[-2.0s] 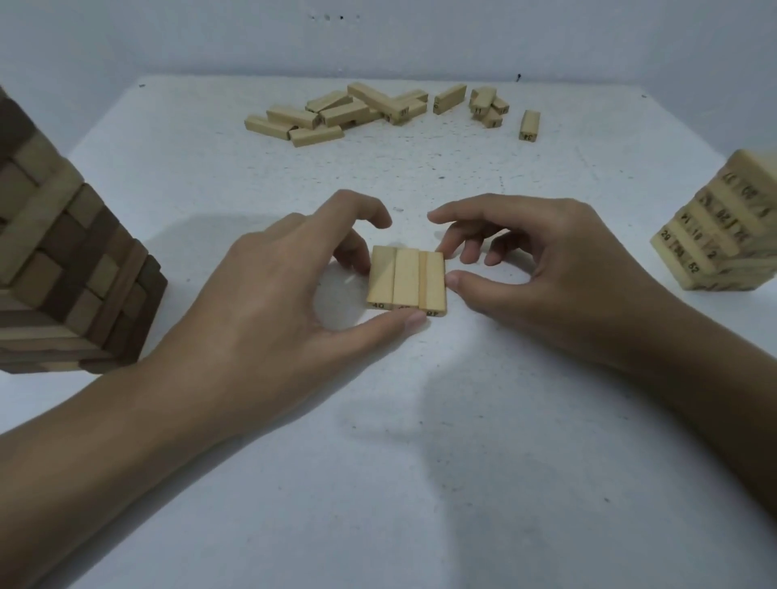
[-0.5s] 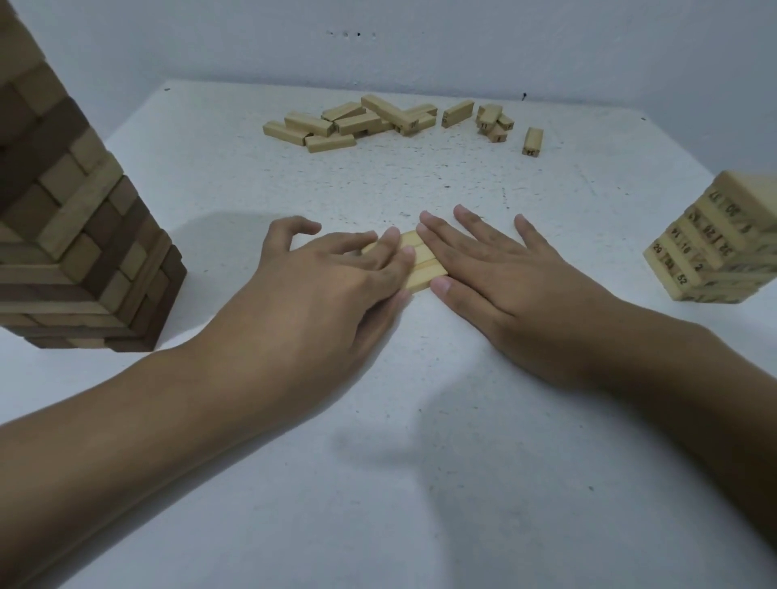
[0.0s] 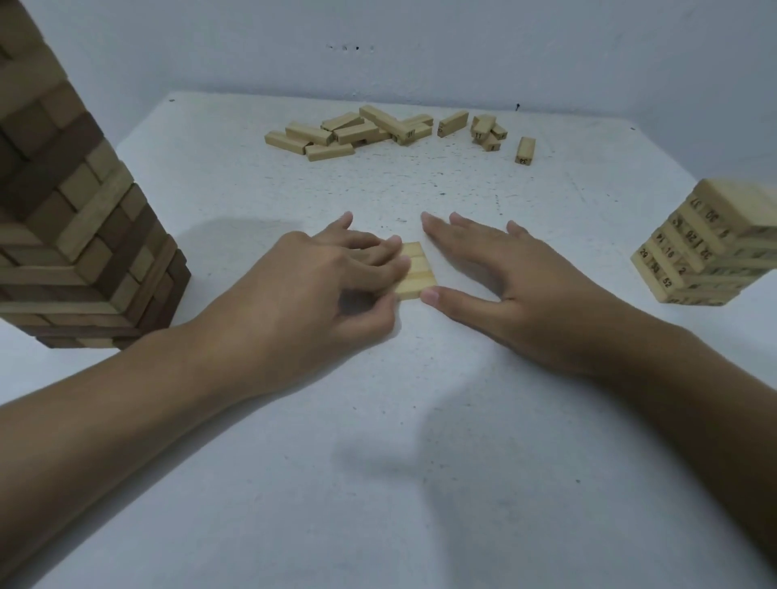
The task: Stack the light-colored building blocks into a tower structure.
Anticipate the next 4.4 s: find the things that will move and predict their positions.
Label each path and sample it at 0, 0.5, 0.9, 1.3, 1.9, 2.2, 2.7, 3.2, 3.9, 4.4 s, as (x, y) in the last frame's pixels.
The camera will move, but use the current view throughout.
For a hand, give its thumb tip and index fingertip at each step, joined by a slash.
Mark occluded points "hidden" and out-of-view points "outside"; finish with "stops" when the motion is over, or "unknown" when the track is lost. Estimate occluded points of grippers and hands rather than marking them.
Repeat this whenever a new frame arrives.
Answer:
set of three light wooden blocks: (404, 270) (409, 274) (435, 263) (658, 149) outside outside outside stops
left hand: (399, 298)/(412, 260) (408, 307)/(404, 206) (426, 301)/(422, 243) (655, 185)/(658, 96) outside outside outside outside outside outside/(773, 148)
right hand: (422, 285)/(418, 213) (432, 299)/(433, 262) (460, 289)/(464, 260) (683, 190)/(741, 162) outside outside outside outside outside outside

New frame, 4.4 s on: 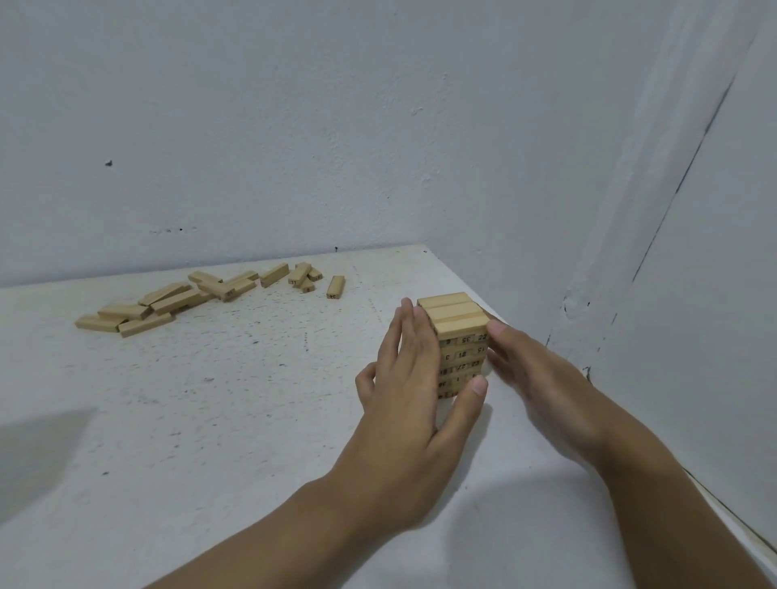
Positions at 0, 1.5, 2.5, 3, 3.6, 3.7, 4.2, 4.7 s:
set of three light wooden blocks: (312, 282) (312, 282) (300, 281) (297, 290) (257, 361) (244, 384) (191, 475) (193, 474)
left hand: (479, 373)/(425, 290) (266, 276)/(281, 285) (284, 304)/(296, 285) (272, 299)/(285, 314) (210, 369)/(262, 372) (190, 395)/(244, 397) (125, 526)/(177, 472) (170, 529)/(182, 425)
right hand: (481, 318)/(445, 303) (428, 264)/(411, 273) (317, 298)/(312, 290) (322, 310)/(317, 310) (292, 373)/(266, 378) (278, 389)/(251, 402) (224, 488)/(188, 460) (195, 509)/(172, 439)

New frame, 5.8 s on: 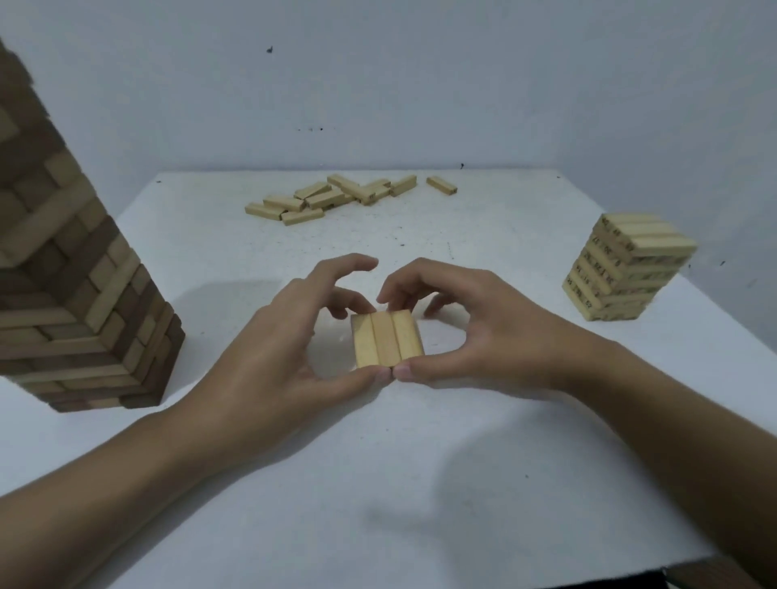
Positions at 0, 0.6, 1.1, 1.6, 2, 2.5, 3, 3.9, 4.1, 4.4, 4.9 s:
set of three light wooden blocks: (387, 340) (613, 224) (660, 210) (655, 220) (650, 223) (644, 223) (648, 223) stops
left hand: (395, 381)/(377, 267) (647, 265)/(629, 111) (715, 229)/(676, 112) (730, 233)/(657, 139) (700, 252)/(656, 149) (672, 246)/(643, 158) (679, 249)/(651, 159) (327, 243)/(314, 218) (313, 234)/(278, 198) (309, 230)/(289, 218) (315, 234)/(300, 216)
right hand: (395, 369)/(384, 307) (649, 260)/(657, 191) (688, 231)/(688, 170) (687, 236)/(668, 185) (699, 233)/(679, 181) (694, 237)/(671, 198) (702, 225)/(675, 194) (390, 215)/(387, 201) (363, 223)/(351, 197) (349, 214)/(312, 191) (357, 219)/(331, 213)

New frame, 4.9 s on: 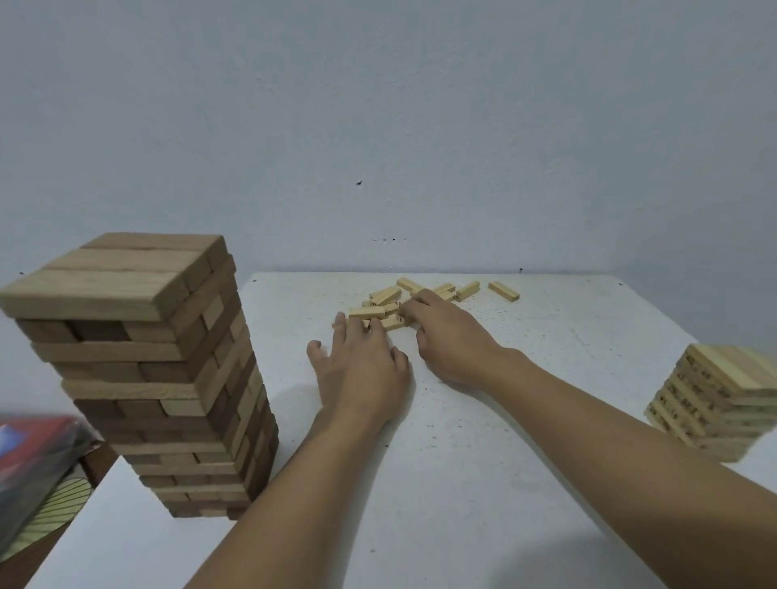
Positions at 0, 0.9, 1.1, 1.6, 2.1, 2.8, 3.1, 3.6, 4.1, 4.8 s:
set of three light wooden blocks: (375, 317) (450, 441) (460, 469) (453, 459) (452, 460) (453, 459) (454, 458) (451, 458) (445, 442) (448, 438)
light wooden block: (342, 324) (378, 334) stops
left hand: (390, 342)/(375, 322) (453, 473)/(478, 465) (443, 506)/(469, 479) (466, 514)/(453, 398) (470, 523)/(441, 411) (462, 517)/(442, 416) (464, 514)/(444, 424) (456, 489)/(433, 453) (463, 488)/(452, 448) (447, 476)/(447, 446)
right hand: (427, 328)/(403, 319) (497, 451)/(469, 456) (506, 476)/(480, 471) (476, 495)/(441, 414) (467, 494)/(440, 413) (494, 463)/(454, 403) (491, 462)/(452, 405) (481, 464)/(453, 402) (462, 464)/(446, 394) (465, 455)/(449, 397)

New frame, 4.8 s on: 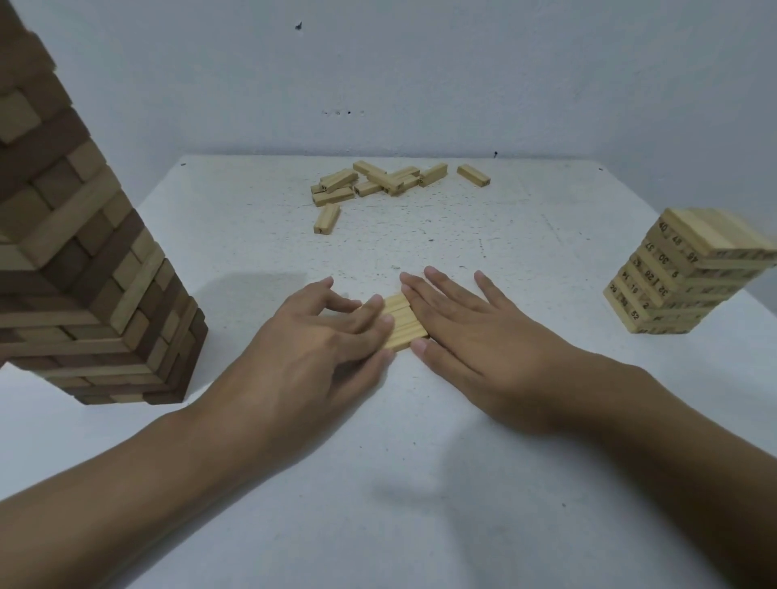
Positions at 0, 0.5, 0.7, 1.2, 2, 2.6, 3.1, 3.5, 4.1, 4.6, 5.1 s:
left hand: (391, 354)/(396, 328) (393, 351)/(399, 323) (394, 352)/(401, 317) (390, 353)/(400, 317) (388, 353)/(375, 258) (379, 350)/(384, 333) (377, 352)/(387, 321) (378, 352)/(387, 320) (376, 354)/(386, 320) (378, 352)/(387, 321) (380, 351)/(374, 274)
right hand: (413, 335)/(402, 282) (410, 338)/(399, 275) (411, 340)/(393, 280) (412, 342)/(397, 279) (410, 349)/(400, 301) (411, 345)/(400, 318) (411, 348)/(401, 318) (410, 350)/(399, 317) (408, 351)/(400, 316) (408, 350)/(398, 316) (408, 352)/(403, 282)

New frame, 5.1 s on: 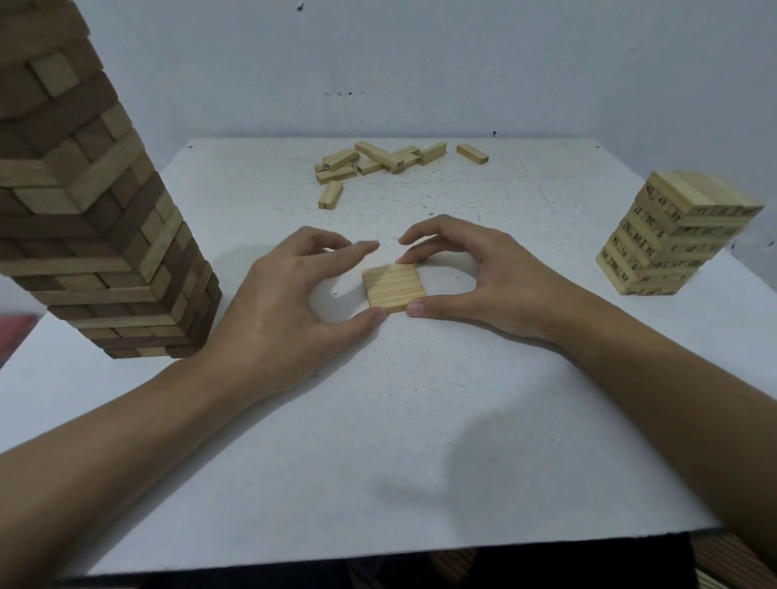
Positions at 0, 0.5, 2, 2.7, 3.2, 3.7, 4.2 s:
set of three light wooden blocks: (393, 287) (400, 280) (748, 166) (743, 172) (739, 173) (733, 177) (716, 181)
left hand: (383, 308)/(377, 239) (394, 299)/(381, 247) (747, 186)/(739, 132) (771, 187)/(729, 123) (766, 188)/(694, 103) (751, 198)/(707, 122) (729, 196)/(692, 133)
right hand: (409, 312)/(404, 248) (415, 298)/(420, 269) (740, 190)/outside (749, 202)/(758, 159) (776, 177)/(756, 144) (757, 199)/(722, 155) (729, 209)/(695, 171)

